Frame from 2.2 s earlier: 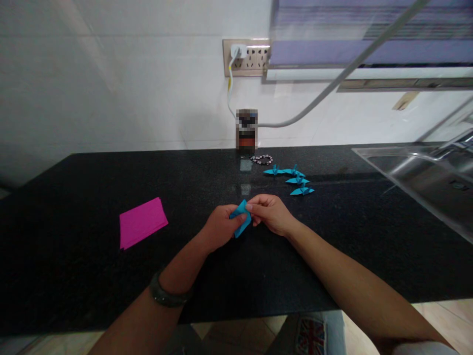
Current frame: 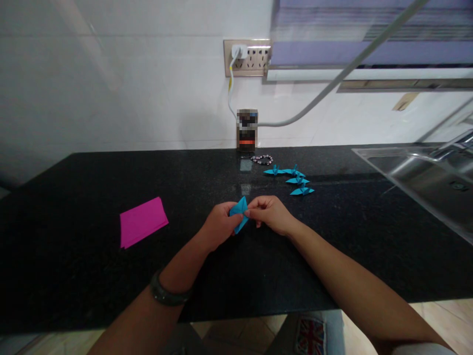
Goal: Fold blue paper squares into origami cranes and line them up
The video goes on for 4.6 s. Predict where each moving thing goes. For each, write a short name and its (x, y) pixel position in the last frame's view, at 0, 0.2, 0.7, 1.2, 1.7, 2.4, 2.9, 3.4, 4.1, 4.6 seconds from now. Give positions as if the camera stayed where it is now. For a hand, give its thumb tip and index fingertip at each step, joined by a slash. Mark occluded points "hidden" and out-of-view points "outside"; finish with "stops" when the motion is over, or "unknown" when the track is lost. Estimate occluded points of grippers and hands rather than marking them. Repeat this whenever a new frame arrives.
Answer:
partly folded blue origami paper: (239, 214) (241, 216) (242, 216) (240, 212) (237, 209) (241, 210) (241, 209) (239, 203) (240, 206) (243, 205)
left hand: (246, 215)/(246, 217) (246, 217)/(248, 218) (247, 217)/(248, 217) (243, 208)/(241, 198) (244, 210)/(243, 208) (247, 212)/(247, 206) (246, 209)/(245, 207) (240, 206)/(231, 190) (242, 208)/(245, 202) (242, 209)/(246, 204)
right hand: (246, 213)/(248, 214) (247, 209)/(250, 211) (246, 210)/(249, 211) (248, 208)/(249, 207) (247, 208)/(246, 205) (251, 205)/(249, 206) (252, 202)/(249, 207) (248, 209)/(249, 212) (250, 208)/(248, 208) (254, 207)/(248, 206)

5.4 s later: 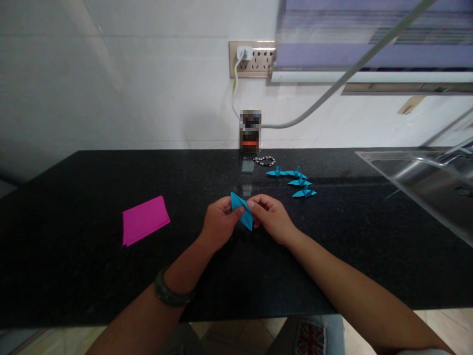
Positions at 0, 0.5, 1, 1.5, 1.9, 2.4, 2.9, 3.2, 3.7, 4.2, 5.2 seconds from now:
left hand: (246, 208)/(245, 209) (242, 202)/(243, 211) (245, 205)/(246, 212) (247, 205)/(246, 210) (246, 204)/(247, 207) (249, 206)/(257, 211) (249, 206)/(257, 214) (250, 207)/(254, 211) (247, 205)/(251, 211) (245, 203)/(249, 211) (252, 209)/(255, 207)
right hand: (250, 203)/(248, 207) (247, 205)/(250, 210) (250, 208)/(254, 211) (254, 205)/(254, 209) (251, 208)/(251, 206) (253, 207)/(251, 205) (256, 209)/(252, 205) (254, 209)/(251, 207) (253, 205)/(251, 202) (259, 200)/(252, 197) (247, 208)/(251, 203)

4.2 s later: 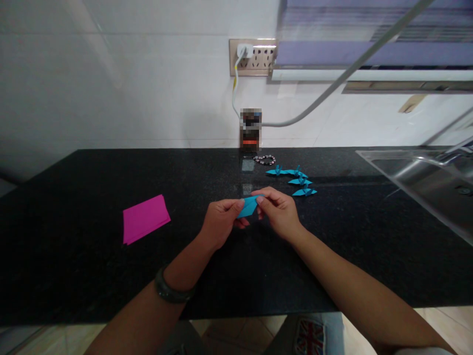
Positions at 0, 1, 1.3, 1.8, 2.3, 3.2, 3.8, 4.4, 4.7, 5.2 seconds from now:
partly folded blue origami paper: (248, 206) (251, 207) (252, 210) (250, 210) (251, 203) (250, 195) (242, 206) (243, 203) (242, 199) (242, 198)
left hand: (245, 201)/(249, 210) (252, 208)/(255, 206) (253, 208)/(257, 208) (251, 207)/(255, 209) (246, 203)/(248, 199) (224, 189)/(241, 201) (241, 199)/(249, 206) (249, 206)/(253, 209) (247, 204)/(250, 203) (241, 200)/(248, 199)
right hand: (259, 198)/(252, 196) (247, 207)/(251, 202) (250, 205)/(250, 205) (259, 194)/(250, 201) (257, 195)/(258, 199) (257, 198)/(259, 202) (249, 212)/(246, 200) (257, 202)/(251, 203) (256, 204)/(250, 204) (252, 203)/(248, 202)

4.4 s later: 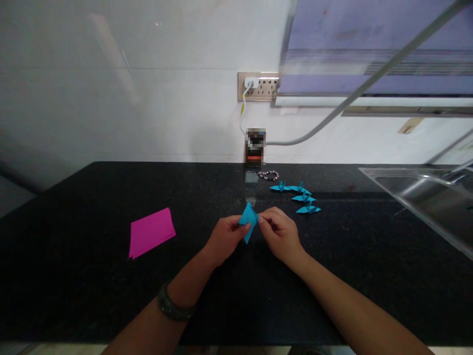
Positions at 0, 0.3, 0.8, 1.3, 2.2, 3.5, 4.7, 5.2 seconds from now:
left hand: (254, 225)/(257, 228) (252, 222)/(255, 221) (246, 218)/(253, 217) (247, 217)/(253, 219) (244, 216)/(250, 216) (248, 218)/(252, 217) (251, 223)/(254, 219) (249, 222)/(254, 223)
right hand: (262, 221)/(256, 221) (261, 223)/(254, 222) (257, 222)/(253, 220) (255, 219)/(253, 221) (254, 211)/(251, 218) (255, 215)/(250, 220) (260, 219)/(253, 214) (258, 218)/(251, 211)

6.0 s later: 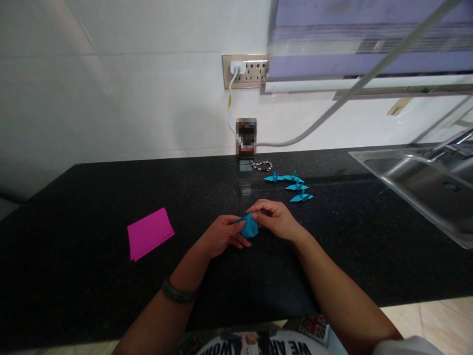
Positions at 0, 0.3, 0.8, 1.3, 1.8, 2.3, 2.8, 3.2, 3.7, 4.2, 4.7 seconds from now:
partly folded blue origami paper: (249, 226) (250, 223) (251, 223) (246, 213) (242, 211) (241, 210) (241, 211) (244, 216) (245, 218) (248, 213) (250, 215)
left hand: (247, 222)/(251, 226) (250, 228)/(251, 228) (249, 227)/(246, 233) (249, 222)/(250, 226) (241, 213)/(244, 219) (241, 215)/(241, 221) (241, 215)/(243, 218) (242, 218)/(247, 213) (244, 221)/(247, 216) (241, 212)/(246, 211) (243, 213)/(248, 212)
right hand: (253, 216)/(248, 214) (256, 212)/(253, 210) (258, 216)/(254, 213) (251, 213)/(248, 213) (248, 222)/(239, 216) (248, 222)/(238, 217) (242, 229)/(240, 223) (246, 213)/(251, 204) (242, 217)/(243, 213) (247, 211)/(247, 215) (248, 213)/(249, 213)

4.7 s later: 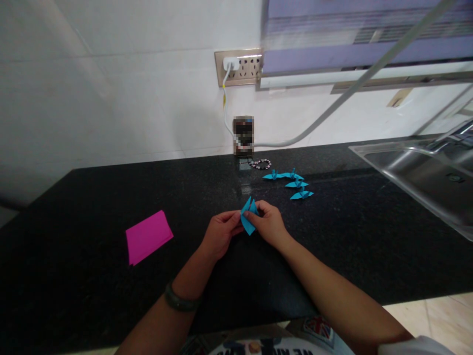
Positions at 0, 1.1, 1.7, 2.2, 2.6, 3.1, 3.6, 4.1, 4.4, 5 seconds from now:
partly folded blue origami paper: (249, 215) (248, 218) (249, 222) (242, 212) (236, 218) (236, 217) (239, 216) (239, 222) (234, 222) (232, 216)
left hand: (242, 214)/(246, 212) (244, 216)/(246, 214) (245, 219)/(247, 221) (238, 216)/(236, 199) (240, 221)/(240, 213) (235, 213)/(236, 206) (238, 215)/(243, 214) (236, 212)/(241, 214) (235, 211)/(238, 212) (237, 213)/(235, 212)
right hand: (247, 213)/(248, 213) (247, 212)/(244, 213) (249, 213)/(247, 206) (252, 206)/(255, 208) (246, 217)/(243, 211) (247, 217)/(241, 214) (247, 216)/(241, 216) (246, 213)/(244, 213) (239, 222)/(238, 220) (242, 219)/(241, 213)

